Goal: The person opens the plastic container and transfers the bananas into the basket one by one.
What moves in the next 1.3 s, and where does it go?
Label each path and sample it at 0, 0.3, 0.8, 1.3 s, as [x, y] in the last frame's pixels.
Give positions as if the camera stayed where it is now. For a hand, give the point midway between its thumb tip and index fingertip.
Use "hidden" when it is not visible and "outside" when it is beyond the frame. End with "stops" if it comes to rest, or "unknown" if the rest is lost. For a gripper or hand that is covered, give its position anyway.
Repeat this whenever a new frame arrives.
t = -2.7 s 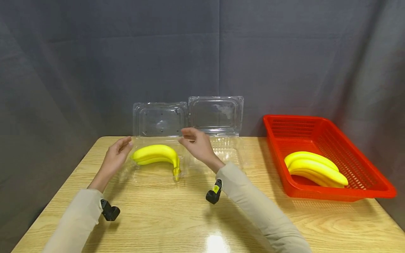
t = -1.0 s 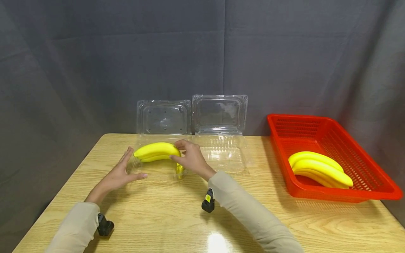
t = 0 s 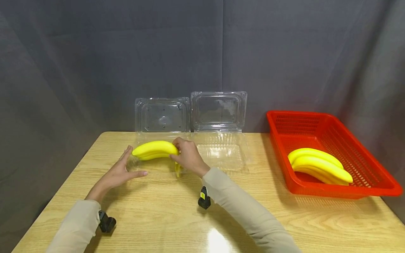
yellow banana bunch: [158, 149] [156, 150] [156, 147] [158, 138]
right hand: [174, 149] [173, 149] [173, 146] [177, 139]

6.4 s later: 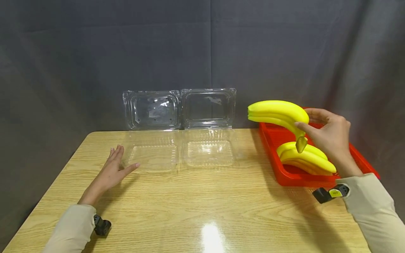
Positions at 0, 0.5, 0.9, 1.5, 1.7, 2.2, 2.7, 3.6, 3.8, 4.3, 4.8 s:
yellow banana bunch: [281, 112] [291, 109] [298, 111] [297, 113] [297, 116] [299, 118] [300, 121] [295, 127] [293, 129] [294, 132] [292, 134]
right hand: [294, 117] [306, 113] [311, 112] [309, 113] [308, 116] [310, 116] [310, 120] [303, 125] [302, 127] [302, 130] [300, 135]

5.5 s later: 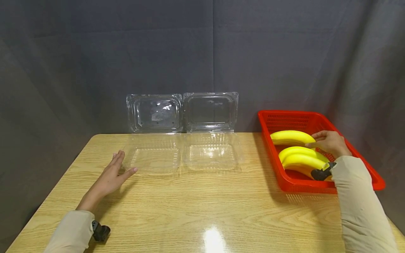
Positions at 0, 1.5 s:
right hand: [303, 141] [311, 128]

